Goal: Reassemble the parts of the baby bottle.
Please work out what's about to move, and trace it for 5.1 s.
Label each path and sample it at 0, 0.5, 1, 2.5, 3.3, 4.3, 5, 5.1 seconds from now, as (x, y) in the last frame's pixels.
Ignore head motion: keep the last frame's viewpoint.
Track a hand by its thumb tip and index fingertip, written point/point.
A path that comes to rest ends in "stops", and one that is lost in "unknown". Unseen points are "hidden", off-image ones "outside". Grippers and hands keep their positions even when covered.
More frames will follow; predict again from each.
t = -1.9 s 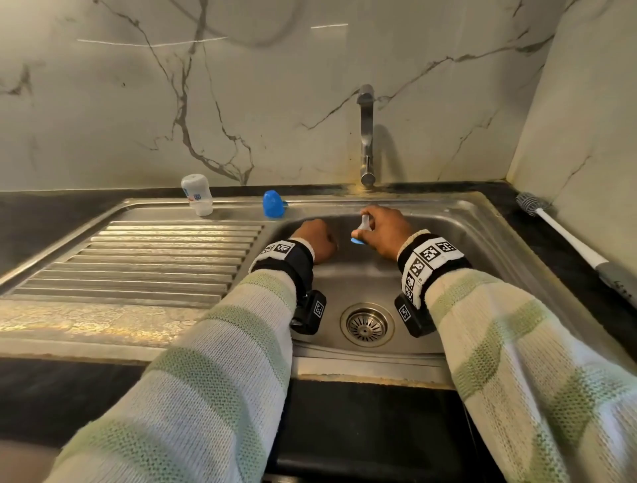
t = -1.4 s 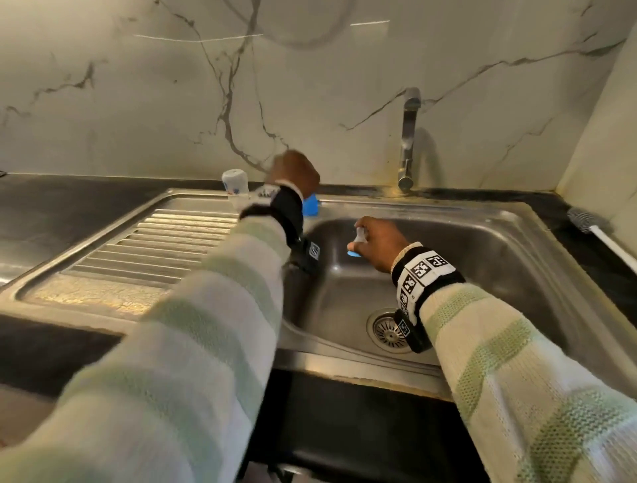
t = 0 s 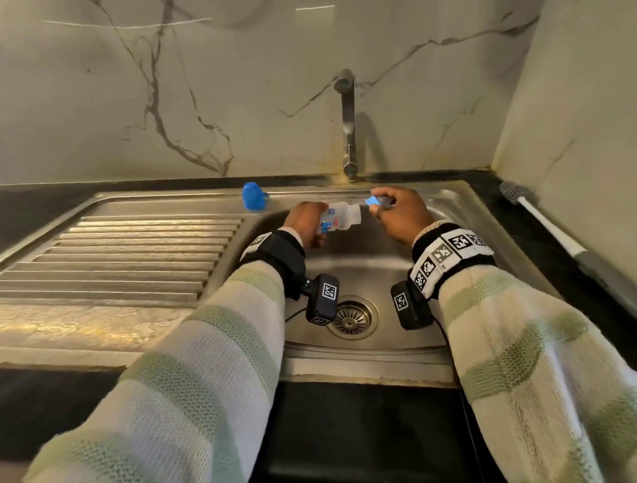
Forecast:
clear baby bottle body: (338, 216) (335, 221) (336, 220) (339, 215) (342, 214) (370, 204) (380, 265) (376, 258)
bottle nipple with blue collar: (377, 201) (364, 212) (364, 214) (366, 216) (368, 212) (363, 177) (356, 251) (356, 241)
left hand: (324, 204)/(326, 214) (325, 209)/(330, 222) (329, 211)/(327, 213) (324, 201)/(324, 203) (332, 205)/(331, 203) (316, 216)/(318, 215) (322, 234)/(317, 236) (319, 225)/(316, 231)
right hand: (369, 206)/(371, 194) (358, 222)/(360, 206) (360, 222)/(359, 208) (363, 215)/(363, 208) (366, 210)/(365, 207) (355, 206)/(370, 187) (355, 257)/(368, 248) (354, 255)/(367, 247)

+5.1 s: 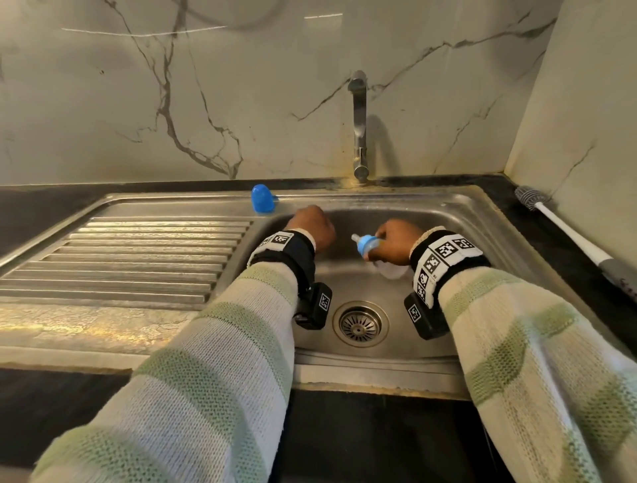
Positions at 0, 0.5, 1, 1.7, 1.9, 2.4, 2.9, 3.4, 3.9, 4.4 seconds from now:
clear baby bottle body: (387, 262) (364, 258) (368, 248) (365, 236) (365, 238) (359, 227) (359, 230) (365, 230) (369, 238) (373, 238)
bottle nipple with blue collar: (366, 244) (344, 238) (348, 229) (347, 230) (348, 231) (347, 227) (348, 229) (354, 213) (361, 217) (364, 218)
blue dome bottle cap: (263, 198) (265, 206) (315, 172) (334, 229) (336, 230) (336, 229) (338, 224) (343, 205) (356, 205) (358, 207)
left hand: (328, 227)/(325, 233) (268, 206)/(262, 193) (326, 169)/(311, 166) (339, 216)/(337, 223) (340, 213)/(337, 223) (346, 209)/(339, 218) (348, 212)/(344, 217) (354, 214)/(350, 221) (344, 232)/(351, 232) (342, 237)/(348, 242)
right hand: (364, 259)/(377, 250) (346, 253)/(354, 239) (350, 246)/(359, 228) (353, 246)/(355, 218) (354, 250)/(355, 222) (347, 242)/(350, 219) (347, 245)/(352, 228) (350, 228)/(360, 218) (357, 244)/(365, 216) (361, 245)/(369, 215)

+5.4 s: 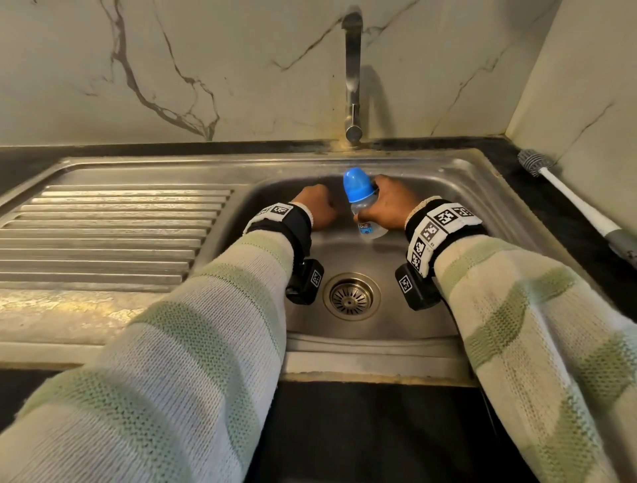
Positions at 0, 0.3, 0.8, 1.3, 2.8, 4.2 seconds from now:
clear baby bottle body: (367, 217) (360, 230) (357, 235) (342, 242) (125, 177) outside
bottle nipple with blue collar: (361, 194) (356, 211) (355, 219) (340, 224) (123, 161) outside
blue dome bottle cap: (356, 181) (352, 196) (351, 205) (337, 209) (119, 147) outside
left hand: (333, 209)/(329, 215) (338, 225)/(338, 231) (317, 225)/(320, 227) (293, 233)/(295, 231) (6, 199)/(35, 198) outside
right hand: (355, 218)/(365, 192) (353, 232)/(362, 210) (347, 240)/(361, 220) (332, 242)/(349, 222) (110, 178)/(137, 160) outside

